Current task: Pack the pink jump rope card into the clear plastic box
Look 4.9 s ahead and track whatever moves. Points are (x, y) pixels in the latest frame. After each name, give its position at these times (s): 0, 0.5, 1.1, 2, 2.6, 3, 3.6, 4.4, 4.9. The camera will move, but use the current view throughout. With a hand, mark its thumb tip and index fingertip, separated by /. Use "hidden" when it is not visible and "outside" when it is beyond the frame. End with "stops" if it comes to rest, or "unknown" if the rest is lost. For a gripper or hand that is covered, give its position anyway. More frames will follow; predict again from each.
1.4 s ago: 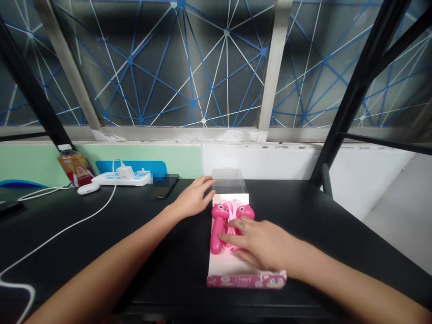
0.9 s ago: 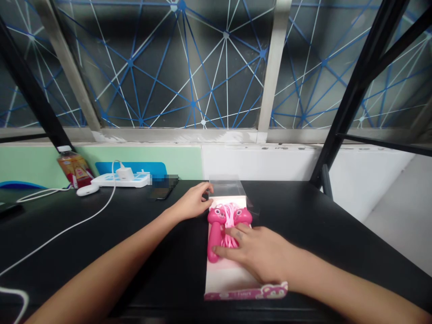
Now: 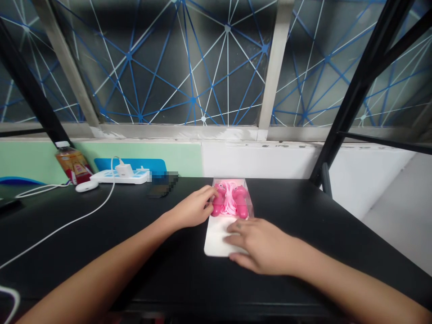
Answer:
pink jump rope on cardboard card: (230, 212) (227, 205) (227, 200) (228, 200) (227, 200) (228, 202) (226, 206) (229, 250) (231, 251)
clear plastic box: (231, 198) (226, 200) (227, 200) (228, 200) (227, 200) (228, 202) (227, 198) (228, 186) (228, 187)
left hand: (211, 205)/(221, 201) (211, 203)/(217, 203) (215, 214)/(219, 203) (216, 212)/(225, 203) (221, 212)/(224, 204) (211, 216)/(224, 208) (217, 209)/(222, 206) (218, 193)/(220, 183) (220, 228)/(217, 216)
right hand: (234, 260)/(225, 245) (243, 222)/(236, 213) (244, 213)/(240, 206) (241, 232)/(235, 221) (245, 211)/(235, 202) (247, 213)/(238, 205) (236, 238)/(232, 235) outside (244, 230)/(239, 216)

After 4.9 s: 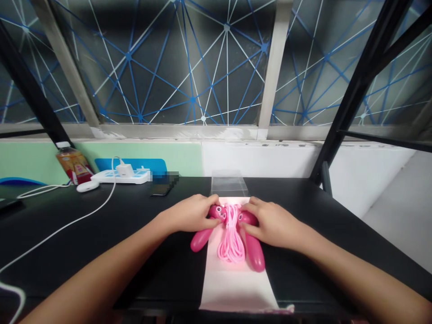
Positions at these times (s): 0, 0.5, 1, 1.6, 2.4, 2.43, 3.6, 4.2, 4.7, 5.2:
pink jump rope on cardboard card: (232, 247) (232, 244) (232, 236) (229, 232) (239, 220) (239, 221) (229, 199) stops
clear plastic box: (229, 184) (229, 184) (227, 182) (225, 183) (233, 193) (232, 193) (229, 197) stops
left hand: (221, 223)/(218, 213) (220, 221)/(216, 211) (222, 206)/(226, 188) (217, 200)/(216, 190) (220, 205)/(231, 197) (220, 205)/(230, 197) (220, 216)/(223, 203) (212, 216)/(221, 203) (215, 211)/(221, 204) (219, 210)/(221, 204)
right hand: (244, 226)/(240, 212) (243, 217)/(240, 212) (232, 247)/(217, 230) (230, 245)/(213, 230) (241, 220)/(229, 213) (238, 231)/(228, 221) (246, 213)/(241, 195) (254, 212)/(245, 203) (245, 214)/(243, 213) (246, 215)/(240, 214)

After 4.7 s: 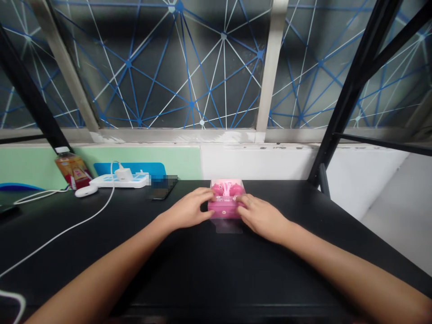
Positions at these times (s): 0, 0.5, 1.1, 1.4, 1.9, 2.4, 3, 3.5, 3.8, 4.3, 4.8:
pink jump rope on cardboard card: (227, 199) (227, 200) (226, 199) (225, 199) (227, 201) (228, 206) (229, 227) (227, 236) (225, 237) (224, 236) (229, 233)
clear plastic box: (227, 199) (227, 200) (226, 199) (225, 199) (227, 200) (227, 199) (225, 187) (222, 186) stops
left hand: (213, 212)/(218, 205) (216, 211)/(218, 206) (213, 209)/(218, 204) (212, 208)/(219, 201) (214, 209)/(221, 204) (217, 211)/(221, 203) (216, 193)/(214, 190) (210, 193)/(210, 190) (215, 219)/(214, 212) (209, 218)/(208, 213) (216, 213)/(215, 208)
right hand: (241, 214)/(239, 214) (242, 215)/(236, 214) (243, 211)/(234, 201) (245, 210)/(233, 201) (243, 207)/(234, 203) (241, 238)/(231, 210) (248, 277)/(237, 282) (240, 213)/(237, 205) (234, 219)/(230, 208) (236, 214)/(233, 211) (232, 228)/(228, 219)

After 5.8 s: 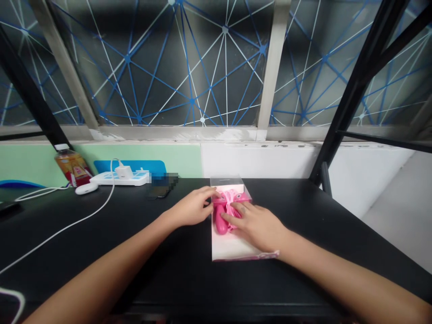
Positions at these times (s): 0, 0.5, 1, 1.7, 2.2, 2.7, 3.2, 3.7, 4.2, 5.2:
pink jump rope on cardboard card: (234, 220) (231, 222) (227, 201) (229, 199) (228, 199) (227, 198) (226, 198) (228, 199) stops
left hand: (213, 204)/(222, 199) (211, 205)/(224, 200) (215, 204)/(221, 205) (215, 211)/(218, 203) (212, 210)/(215, 206) (213, 209)/(220, 200) (215, 212)/(220, 203) (216, 212)/(223, 203) stops
right hand: (234, 224)/(222, 214) (231, 285)/(221, 255) (245, 222)/(235, 219) (247, 210)/(244, 206) (247, 211)/(246, 207) (242, 223)/(240, 218) (244, 215)/(241, 218) (247, 234)/(242, 219) (248, 233)/(238, 218) (248, 213)/(239, 207)

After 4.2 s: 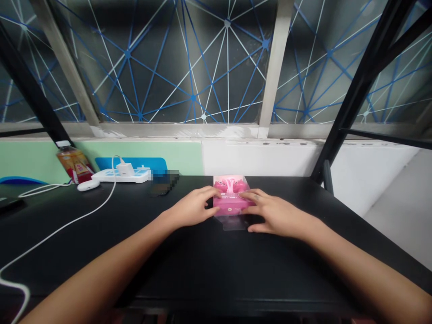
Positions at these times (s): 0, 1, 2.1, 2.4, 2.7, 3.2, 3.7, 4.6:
right hand: (251, 229)/(241, 214) (251, 209)/(242, 202) (252, 213)/(246, 217) (249, 234)/(247, 219) (247, 221)/(249, 217) (251, 210)/(241, 206) (250, 207)/(239, 202) (249, 225)/(239, 197)

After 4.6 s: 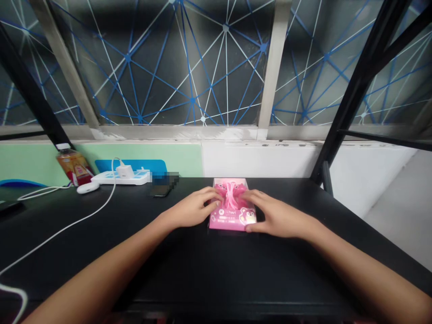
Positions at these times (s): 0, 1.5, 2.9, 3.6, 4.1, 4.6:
pink jump rope on cardboard card: (232, 205) (237, 246) (239, 228) (236, 228) (232, 225) (233, 207)
clear plastic box: (231, 198) (231, 184) (230, 184) (230, 186) (231, 195) (233, 192)
left hand: (220, 204)/(227, 203) (226, 219)/(219, 215) (218, 193)/(221, 186) (213, 197)/(216, 195) (213, 202)/(223, 197) (215, 201)/(225, 200)
right hand: (247, 228)/(237, 199) (243, 220)/(241, 212) (238, 241)/(224, 225) (238, 238)/(225, 226) (229, 293)/(219, 263) (232, 252)/(224, 231)

